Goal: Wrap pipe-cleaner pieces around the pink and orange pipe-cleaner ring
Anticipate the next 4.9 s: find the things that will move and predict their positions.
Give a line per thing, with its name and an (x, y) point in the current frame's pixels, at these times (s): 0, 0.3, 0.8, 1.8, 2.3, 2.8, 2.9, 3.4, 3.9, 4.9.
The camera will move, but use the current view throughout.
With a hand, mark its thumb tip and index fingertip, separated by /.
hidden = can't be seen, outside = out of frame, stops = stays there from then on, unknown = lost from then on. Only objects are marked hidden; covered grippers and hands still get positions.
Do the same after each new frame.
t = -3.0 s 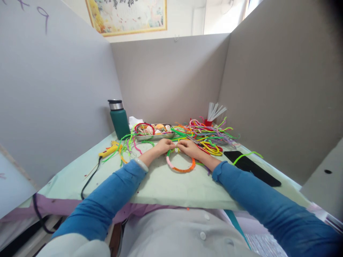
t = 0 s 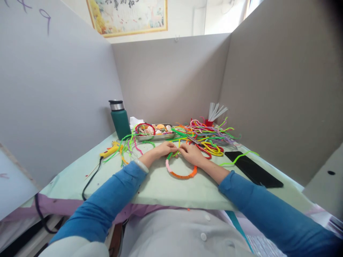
pink and orange pipe-cleaner ring: (181, 163) (180, 162) (180, 161) (184, 160) (183, 155) (184, 160) (184, 161) (184, 161) (184, 161) (183, 158)
lime green pipe cleaner: (179, 146) (178, 144) (178, 147) (179, 144) (171, 138) (171, 143) (171, 144) (170, 143) (172, 140) (172, 139)
left hand: (180, 150)/(177, 154) (181, 145)/(177, 151) (179, 150)/(180, 149) (178, 145)/(179, 145) unknown
right hand: (180, 149)/(180, 153) (181, 146)/(180, 149) (182, 144)/(179, 146) (182, 143)/(184, 149) (179, 141)/(181, 146) (179, 148)/(180, 151) (179, 148)/(181, 151) (179, 148)/(180, 152) (179, 148)/(180, 151) (181, 143)/(182, 148)

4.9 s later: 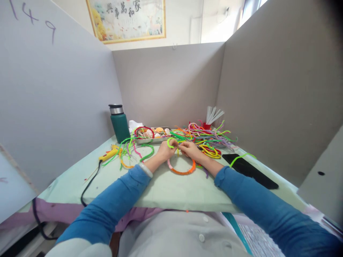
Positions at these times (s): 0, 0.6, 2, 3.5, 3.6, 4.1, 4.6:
lime green pipe cleaner: (171, 142) (175, 140) (177, 144) stops
left hand: (176, 147)/(178, 145) (178, 149)/(179, 147) (178, 151)/(177, 151) stops

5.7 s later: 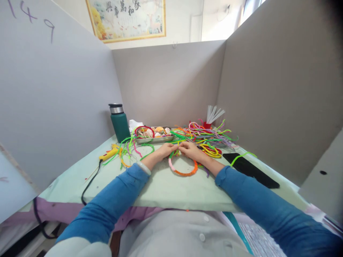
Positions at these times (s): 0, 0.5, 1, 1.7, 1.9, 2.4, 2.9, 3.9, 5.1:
lime green pipe cleaner: (177, 144) (177, 146) (177, 147) (177, 148) (177, 149) (168, 145) (167, 142) stops
left hand: (180, 146)/(179, 152) (178, 153)/(179, 154) (178, 154)/(179, 153) (179, 152)/(177, 148) (180, 149)/(177, 147) (180, 151)/(177, 148) (179, 148)/(177, 150) (181, 147)/(176, 153) (176, 140)/(176, 147)

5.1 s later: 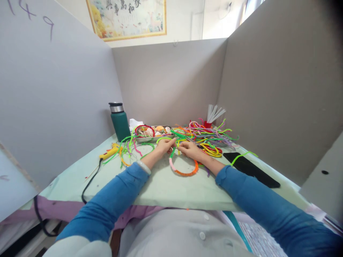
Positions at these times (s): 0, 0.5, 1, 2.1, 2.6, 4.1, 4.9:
left hand: (177, 139)/(176, 146) (179, 142)/(180, 146) (179, 144)/(178, 147) (179, 148)/(179, 147) stops

